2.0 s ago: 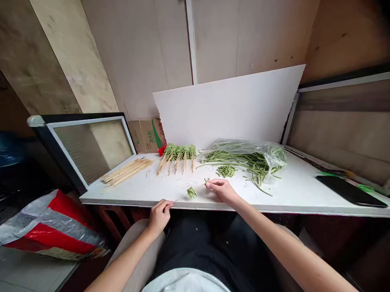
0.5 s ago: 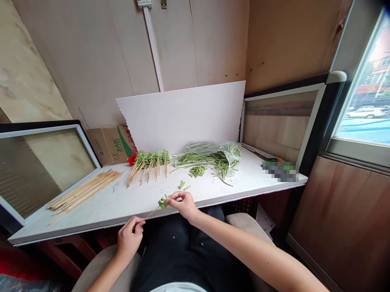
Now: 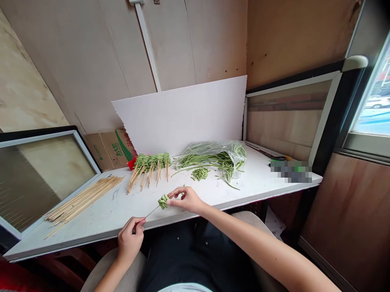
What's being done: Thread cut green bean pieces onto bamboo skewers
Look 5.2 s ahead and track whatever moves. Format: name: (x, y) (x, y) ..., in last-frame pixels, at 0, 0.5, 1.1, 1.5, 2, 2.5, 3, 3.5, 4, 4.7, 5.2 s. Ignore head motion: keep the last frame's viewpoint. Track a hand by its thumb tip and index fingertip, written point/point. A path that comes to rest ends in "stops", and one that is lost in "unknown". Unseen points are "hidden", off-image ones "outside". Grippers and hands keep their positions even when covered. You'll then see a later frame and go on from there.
cut green bean piece: hidden (190, 188) (180, 183) (178, 183) (178, 184) (178, 185) (176, 184) (169, 193) hidden hidden hidden
right hand: (168, 202)/(169, 198) (191, 191)/(190, 193) (181, 188)/(180, 188) (181, 186)/(179, 190) (181, 186)/(180, 189) (180, 189)/(180, 190) (177, 185)/(178, 187) (170, 194)/(171, 195) (187, 190)/(180, 190) (183, 185)/(182, 185) (181, 185)/(180, 186)

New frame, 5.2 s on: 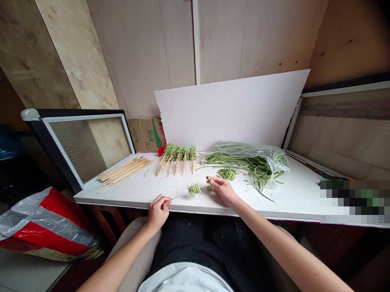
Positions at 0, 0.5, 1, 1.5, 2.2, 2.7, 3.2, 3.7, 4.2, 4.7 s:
cut green bean piece: (208, 178) (208, 179) (208, 179) (207, 182) (206, 181) (205, 181) (205, 181) (198, 188) hidden hidden
right hand: (209, 181)/(207, 182) (209, 181)/(208, 184) (209, 182)/(208, 182) (208, 183)/(208, 186) (207, 183)/(207, 186) (206, 183)/(205, 185) (206, 182)/(206, 184) (200, 186)/(201, 190) (212, 180)/(206, 181) (214, 185)/(209, 186)

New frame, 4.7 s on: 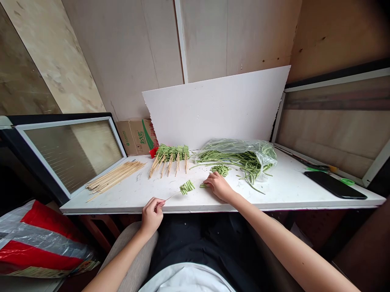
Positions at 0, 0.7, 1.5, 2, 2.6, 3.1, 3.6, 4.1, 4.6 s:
cut green bean piece: (204, 184) (200, 177) stops

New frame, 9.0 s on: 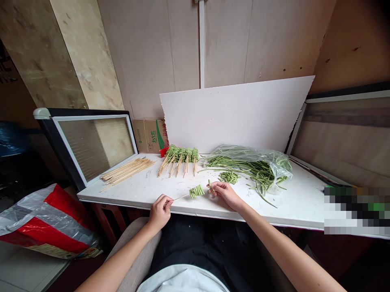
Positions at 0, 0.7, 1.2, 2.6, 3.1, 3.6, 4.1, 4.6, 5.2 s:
cut green bean piece: (210, 184) (209, 184) (208, 185) (209, 183) (208, 182) (206, 183) (200, 188) hidden hidden
right hand: (212, 186)/(210, 190) (211, 186)/(210, 191) (211, 187)/(209, 191) (212, 185)/(209, 186) (212, 186)/(209, 187) (209, 187)/(207, 188) (201, 191)/(201, 192) (213, 190)/(211, 190) (211, 184)/(209, 188)

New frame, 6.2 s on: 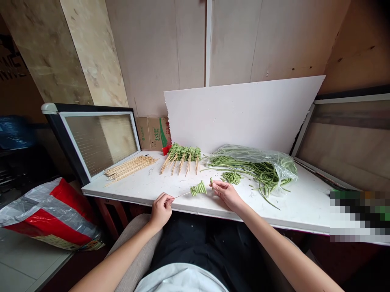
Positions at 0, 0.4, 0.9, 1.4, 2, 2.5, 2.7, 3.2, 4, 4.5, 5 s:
bamboo skewer with green bean pieces: (196, 190) (196, 191) (196, 190) (196, 190) (199, 200) (200, 202) (200, 200) (192, 192) (181, 189) (187, 188) (186, 188)
left hand: (170, 198)/(173, 201) (170, 198)/(173, 201) (170, 198)/(173, 201) (171, 198)/(173, 201) (172, 201)/(175, 205) (172, 202)/(175, 206) (172, 201)/(174, 205) (165, 194)/(167, 197) (175, 198)/(179, 191) (191, 194)/(190, 186) (190, 195)/(189, 189)
right hand: (213, 185)/(211, 184) (211, 186)/(209, 186) (210, 184)/(209, 186) (204, 189)/(207, 178) (199, 197)/(201, 185) (199, 198)/(199, 191) (203, 188)/(201, 187) (226, 172)/(224, 175) (223, 182)/(220, 183) stops

